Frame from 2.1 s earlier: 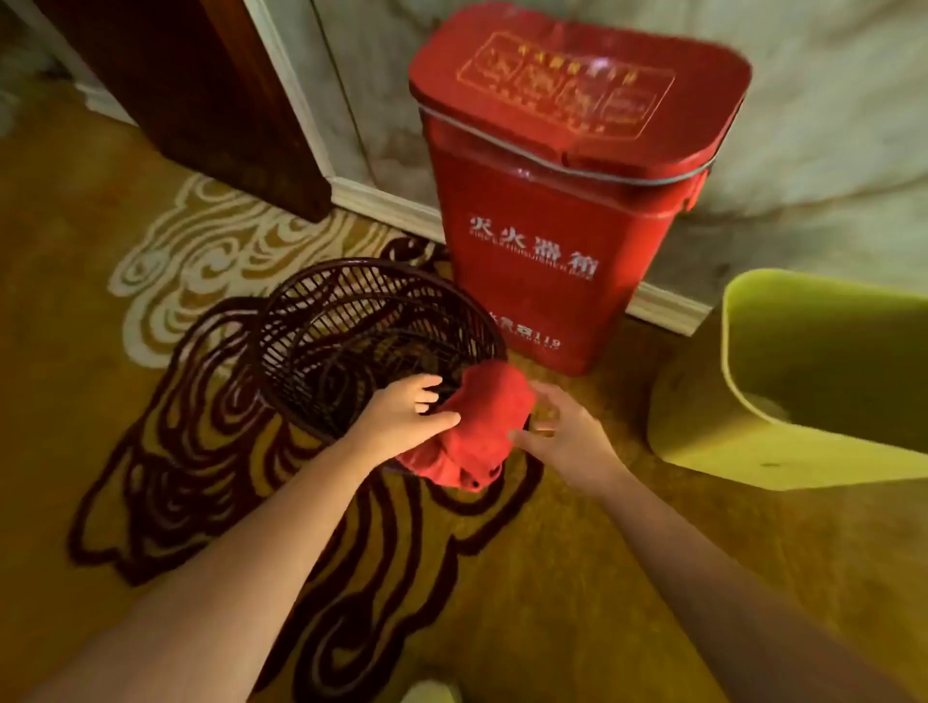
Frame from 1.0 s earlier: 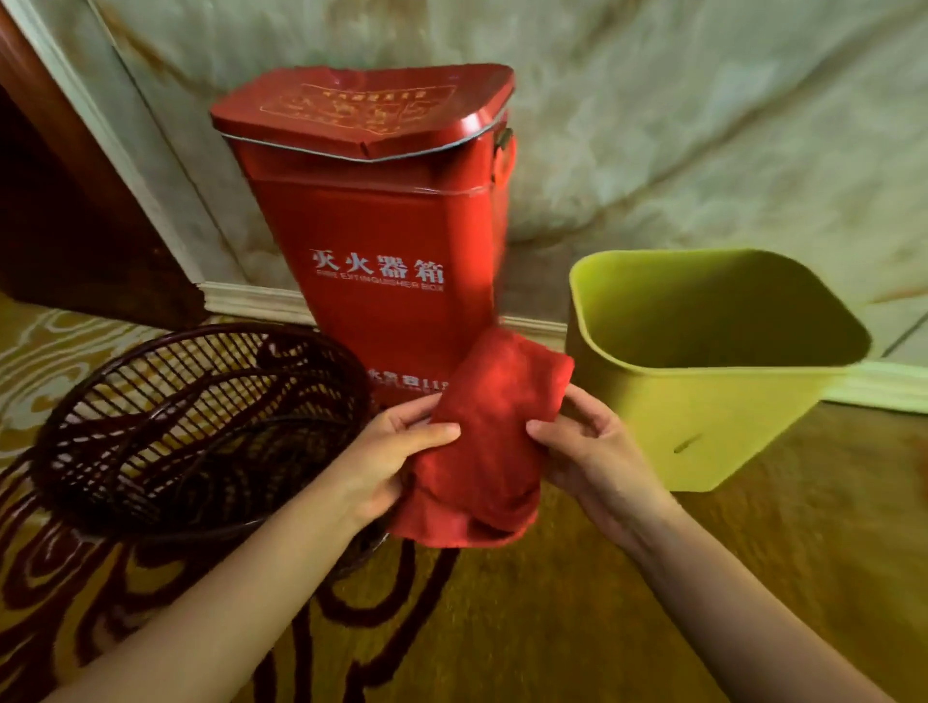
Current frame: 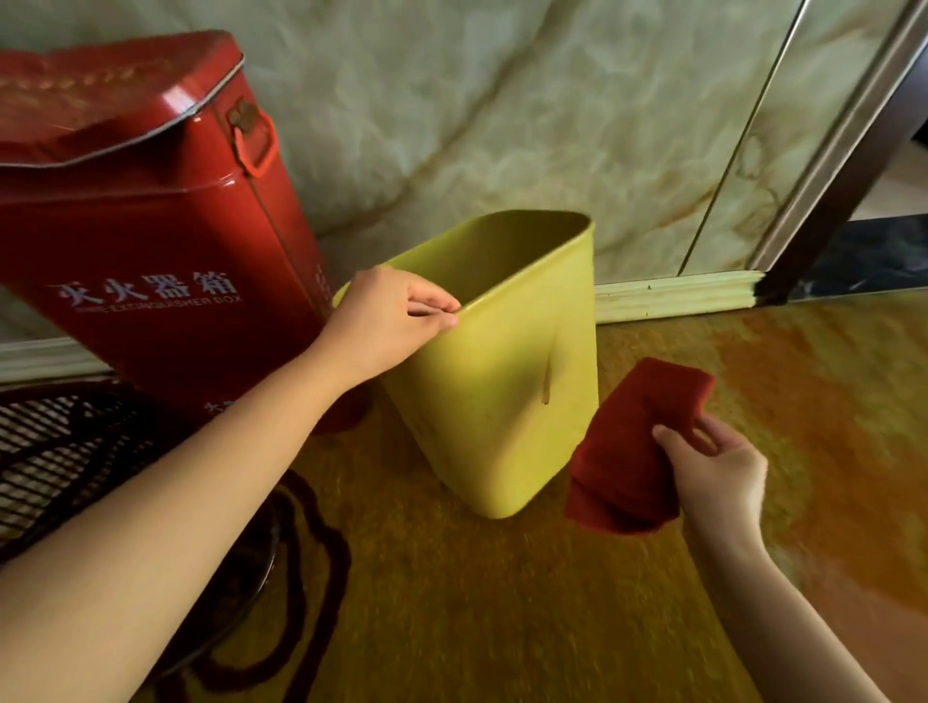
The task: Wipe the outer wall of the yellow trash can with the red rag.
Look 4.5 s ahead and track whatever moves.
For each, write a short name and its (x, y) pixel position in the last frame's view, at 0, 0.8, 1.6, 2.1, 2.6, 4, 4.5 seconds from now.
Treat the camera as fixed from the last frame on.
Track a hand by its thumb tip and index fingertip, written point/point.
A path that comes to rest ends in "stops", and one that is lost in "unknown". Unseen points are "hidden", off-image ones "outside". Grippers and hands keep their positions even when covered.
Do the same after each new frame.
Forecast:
red rag: (634, 446) (515, 343) (541, 318) (529, 314) (567, 301) (637, 267) (676, 361)
yellow trash can: (493, 355) (458, 355) (468, 353) (464, 350) (507, 344) (538, 329) (546, 304)
left hand: (452, 322)/(462, 309) (409, 302)/(399, 283) (380, 318)/(421, 264) (389, 304)/(433, 254) (498, 285)/(534, 242) (498, 289)/(509, 257) (566, 272)/(572, 239)
right hand: (654, 424)/(676, 403) (526, 343)/(533, 307) (508, 328)/(530, 284) (481, 323)/(518, 280) (517, 343)/(564, 286) (568, 275)/(626, 223) (630, 334)/(677, 317)

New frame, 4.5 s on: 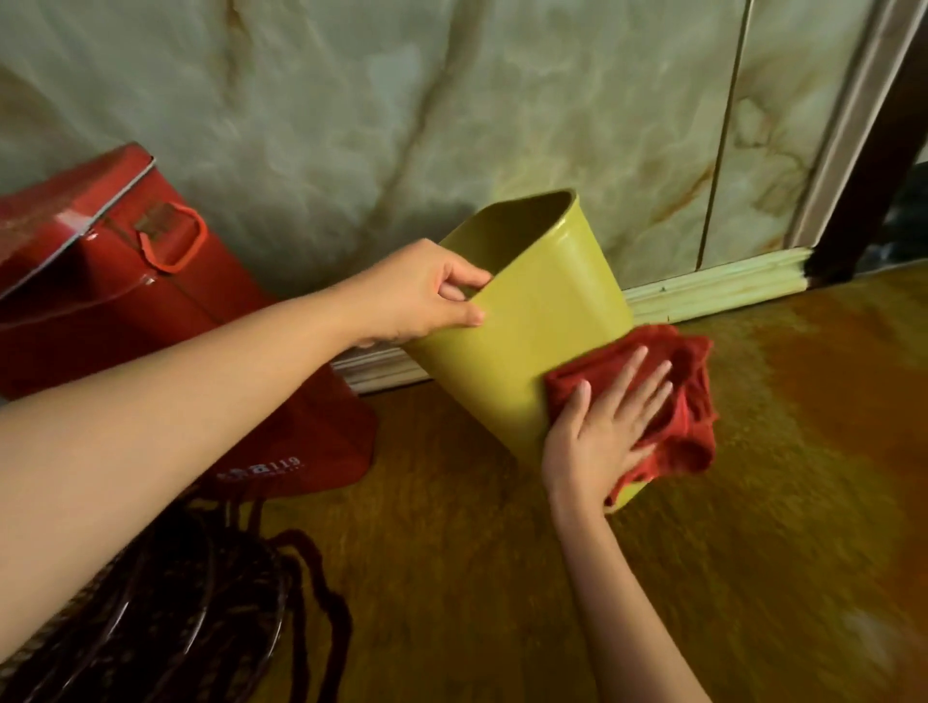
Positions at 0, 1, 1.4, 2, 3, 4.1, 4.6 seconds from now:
red rag: (645, 399) (585, 289) (557, 360) (511, 348) (583, 322) (647, 379) (627, 337)
yellow trash can: (525, 333) (486, 342) (437, 355) (447, 332) (493, 329) (531, 312) (527, 301)
left hand: (485, 317)/(496, 275) (479, 306)/(433, 299) (384, 298)/(389, 307) (407, 270)/(405, 286) (552, 279)/(532, 298) (540, 354)/(562, 291) (525, 347)/(575, 299)
right hand: (585, 372)/(646, 341) (523, 317)/(579, 261) (515, 364)/(545, 326) (450, 365)/(470, 316) (532, 359)/(567, 306) (642, 341)/(672, 324) (572, 335)/(595, 286)

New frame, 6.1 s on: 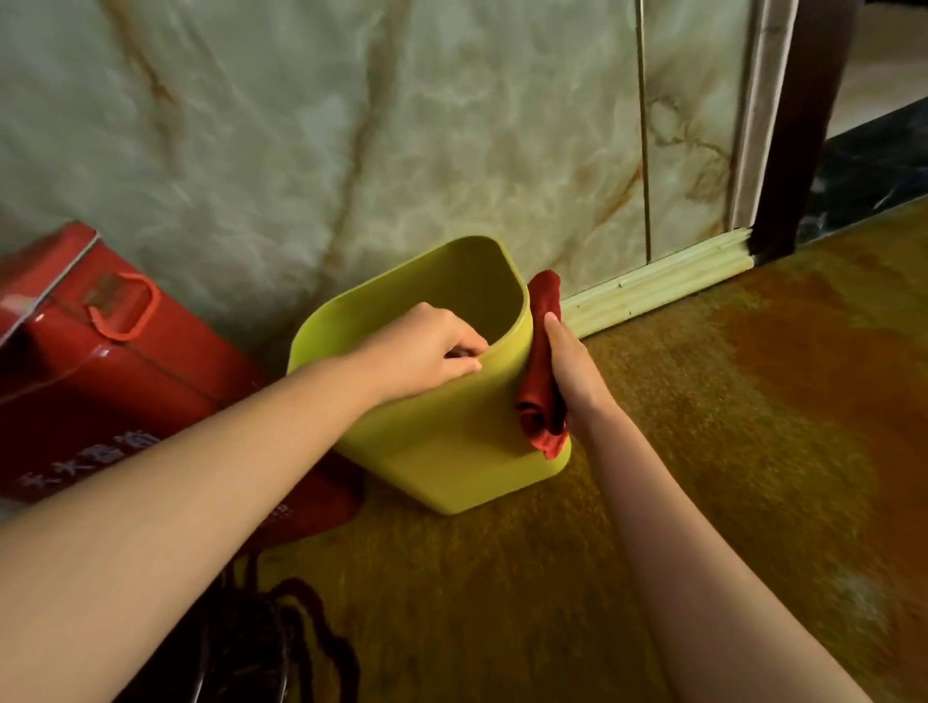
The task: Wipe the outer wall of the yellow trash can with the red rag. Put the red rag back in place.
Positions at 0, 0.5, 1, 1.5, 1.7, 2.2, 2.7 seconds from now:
red rag: (541, 370) (527, 407) (489, 485) (407, 568) (350, 581) (127, 654) (43, 685)
left hand: (479, 367)/(486, 358) (392, 398)/(407, 379) (457, 491)/(468, 453) (384, 545)/(394, 502) (300, 581)/(318, 534) (28, 682)/(27, 632) outside
right hand: (544, 312)/(520, 320) (550, 372)/(556, 349) (488, 439)/(499, 391) (426, 541)/(409, 477) (370, 604)/(405, 500) (191, 600)/(170, 524) (81, 619)/(78, 562)

